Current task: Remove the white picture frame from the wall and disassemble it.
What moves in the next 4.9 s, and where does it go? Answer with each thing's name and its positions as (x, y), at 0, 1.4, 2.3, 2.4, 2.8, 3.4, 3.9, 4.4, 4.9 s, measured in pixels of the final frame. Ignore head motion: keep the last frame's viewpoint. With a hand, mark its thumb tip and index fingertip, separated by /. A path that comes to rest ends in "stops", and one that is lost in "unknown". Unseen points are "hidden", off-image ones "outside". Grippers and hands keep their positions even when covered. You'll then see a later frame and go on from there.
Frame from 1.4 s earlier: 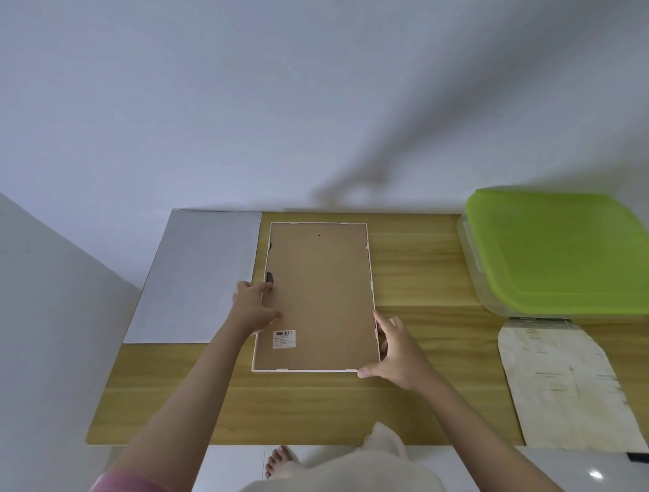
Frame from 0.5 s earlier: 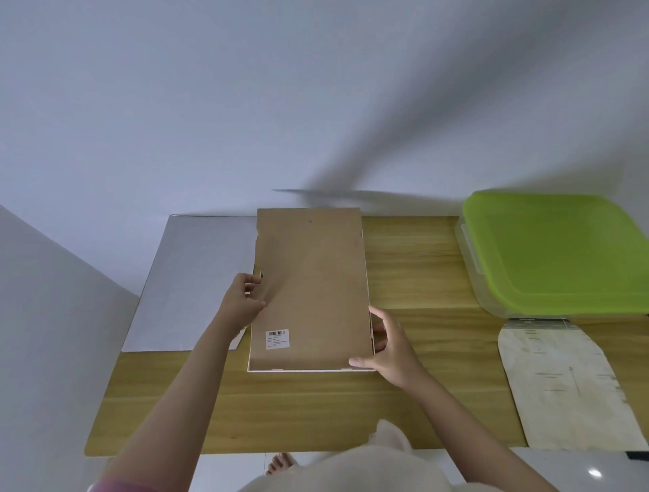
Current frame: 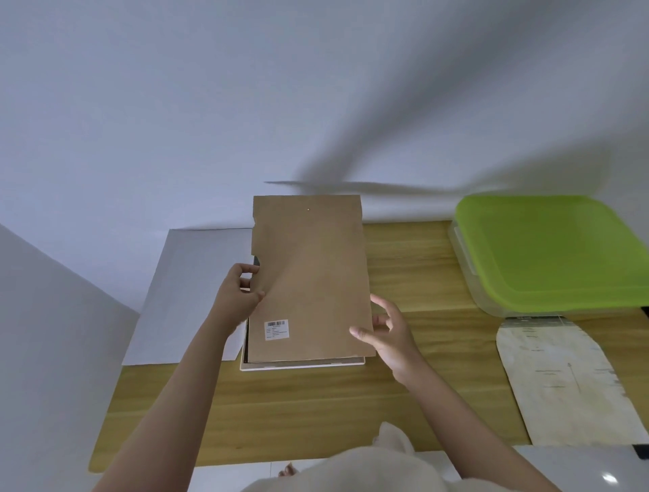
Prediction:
large brown backing board: (309, 276) (432, 281) (474, 304) stops
printed photo of a man and car: hidden (303, 291) (303, 291) (303, 291) (304, 294) (304, 289) (310, 264) (389, 299) (564, 354)
left hand: (262, 291)/(260, 272) (403, 341)/(378, 298) (280, 325)/(259, 284) (276, 339)/(255, 285) (270, 351)/(257, 286) (269, 353)/(256, 288) (257, 315)/(250, 277) (308, 297)/(327, 270) (481, 354)/(482, 325)
right hand: (352, 334)/(368, 300) (448, 339)/(467, 320) (335, 254)/(347, 233) (330, 250)/(345, 228) (322, 255)/(343, 233) (324, 228)/(334, 204) (343, 203)/(353, 174) (480, 233)/(492, 226) outside

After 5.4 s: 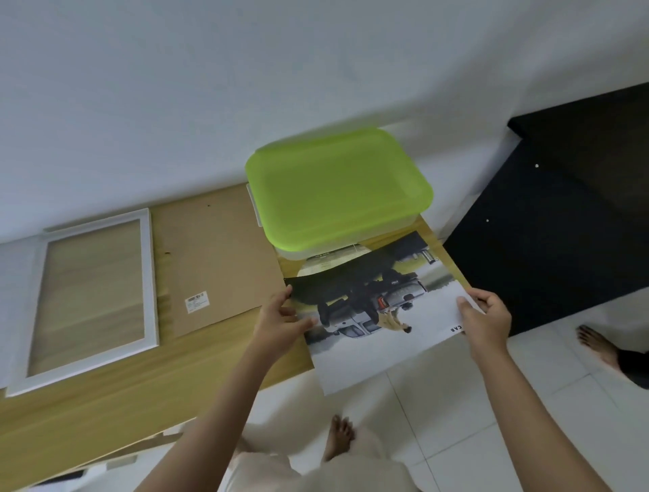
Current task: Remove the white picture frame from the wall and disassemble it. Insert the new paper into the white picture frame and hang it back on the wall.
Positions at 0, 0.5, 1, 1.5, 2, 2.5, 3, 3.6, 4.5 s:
printed photo of a man and car: (377, 309) (370, 298) (369, 296) (384, 285) stops
white Document Frame A4 paper: (15, 304) (15, 304) (15, 304) (15, 304) (15, 304) (15, 304) (5, 327) outside (88, 292)
left hand: (316, 318)/(291, 286) (314, 317)/(290, 273) (316, 309)/(297, 275) (267, 307)/(253, 277) outside outside outside outside outside
right hand: (461, 299)/(466, 291) (444, 287)/(450, 282) (444, 286)/(452, 280) (370, 272)/(377, 261) (95, 292)/(104, 277) outside/(1, 261) (1, 268)/(28, 250) outside (100, 217)/(113, 203)

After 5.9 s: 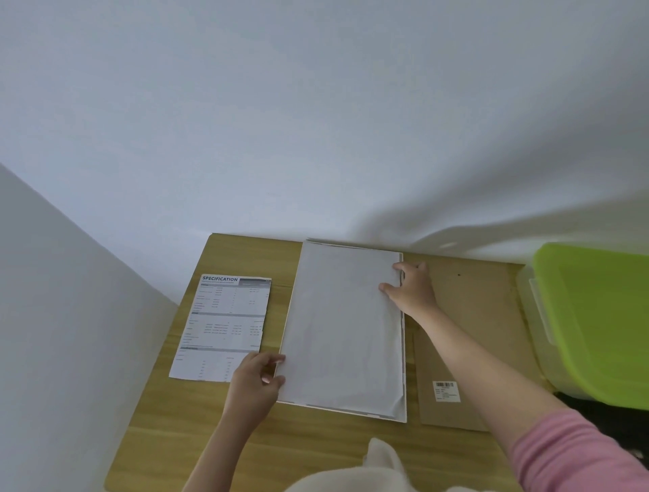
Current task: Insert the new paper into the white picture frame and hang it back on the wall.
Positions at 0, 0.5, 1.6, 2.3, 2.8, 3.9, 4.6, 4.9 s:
large brown backing board: (473, 337) (473, 337) (468, 338) (350, 325) (344, 321) stops
left hand: (283, 378)/(287, 358) (293, 364)/(288, 345) (436, 414)/(415, 374) (297, 400)/(288, 362) (285, 387)/(279, 354) (279, 384)/(282, 340) (293, 336)/(289, 311) (307, 295)/(298, 264)
right hand: (381, 283)/(395, 266) (400, 303)/(409, 285) (521, 398)/(548, 378) (390, 371)/(421, 346) (374, 367)/(408, 344) (367, 381)/(393, 340) (371, 344)/(393, 319) (372, 294)/(393, 269)

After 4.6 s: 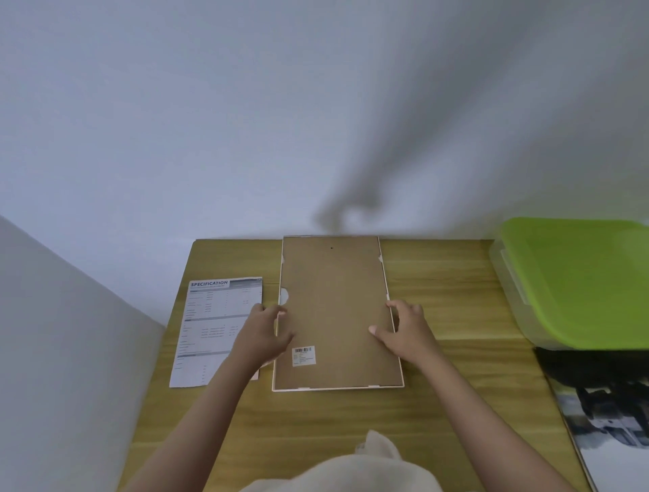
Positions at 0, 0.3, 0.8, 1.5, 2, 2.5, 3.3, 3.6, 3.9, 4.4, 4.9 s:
large brown backing board: (334, 309) (334, 310) (336, 312) (337, 311) (346, 283) (355, 295) hidden hidden hidden hidden hidden
large white picture frame: (334, 309) (334, 309) (336, 312) (337, 311) (346, 283) (354, 296) (485, 282) (507, 303) (528, 297) (625, 154) outside
white Document Frame A4 paper: hidden hidden hidden hidden hidden hidden (423, 227) (438, 256) (462, 257) (526, 144) outside
left hand: (295, 330)/(287, 307) (302, 289)/(290, 262) (307, 289)/(293, 264) (301, 291)/(295, 250) (295, 310)/(293, 265) (286, 353)/(289, 296) (443, 391)/(453, 348) (517, 409)/(504, 351) (446, 351)/(403, 298) (409, 227)/(448, 162) outside
right hand: (370, 327)/(386, 302) (364, 282)/(380, 256) (360, 270)/(374, 246) (358, 269)/(366, 241) (380, 243)/(400, 209) (402, 243)/(428, 212) (471, 270)/(543, 178) (553, 274)/(611, 217) (641, 264)/outside outside outside

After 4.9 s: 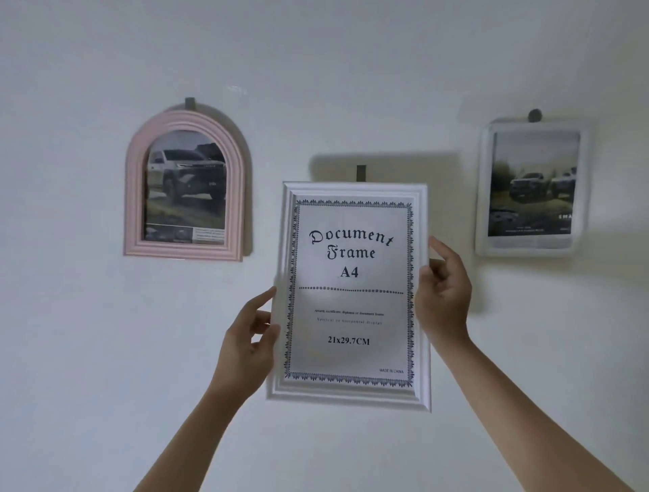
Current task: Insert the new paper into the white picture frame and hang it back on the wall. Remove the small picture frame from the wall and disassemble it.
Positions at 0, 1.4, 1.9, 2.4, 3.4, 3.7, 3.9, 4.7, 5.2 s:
large white picture frame: (350, 292) (355, 266) stops
white Document Frame A4 paper: (350, 291) (355, 267) stops
small white picture frame: (532, 189) (532, 189) (532, 189) (533, 190) (498, 261) (396, 416) outside outside outside
left hand: (276, 327)/(279, 291) (300, 307)/(289, 273) (409, 292)/(399, 255) (500, 264)/(480, 222) (440, 347)/(429, 285) outside/(322, 438) outside outside outside
right hand: (425, 267)/(429, 239) (399, 276)/(422, 246) (501, 273)/(539, 243) (529, 265)/(588, 221) (549, 266)/(569, 230) (461, 418)/(466, 382) outside/(416, 483) outside outside

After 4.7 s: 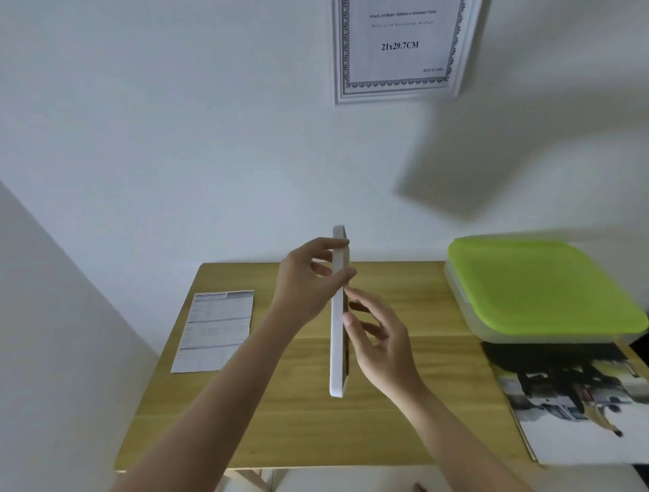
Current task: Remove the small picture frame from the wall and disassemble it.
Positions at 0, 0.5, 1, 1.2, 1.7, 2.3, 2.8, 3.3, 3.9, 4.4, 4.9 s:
small white picture frame: (340, 309) (327, 329) (333, 366) (331, 374) (332, 378) (334, 377) (333, 379) (332, 375) (326, 373) (319, 360) (319, 360)
small brown taped backing board: (347, 314) (328, 328) (334, 366) (332, 374) (332, 378) (334, 378) (335, 377) (333, 370) (327, 365) (332, 340) (419, 356)
left hand: (355, 268)/(350, 244) (293, 283)/(293, 261) (319, 430)/(295, 371) (318, 442)/(293, 378) (317, 445)/(295, 381) (316, 442)/(295, 379) (316, 440)/(295, 377) (317, 437)/(296, 373) (312, 433)/(290, 368) (317, 404)/(293, 346) (412, 409)/(382, 365)
right hand: (347, 312)/(348, 287) (364, 338)/(374, 311) (364, 368)/(375, 341) (361, 379)/(374, 355) (360, 384)/(374, 359) (342, 348)/(367, 333) (340, 350)/(366, 335) (346, 341)/(366, 317) (351, 399)/(367, 372) (356, 375)/(371, 348) (447, 387)/(460, 366)

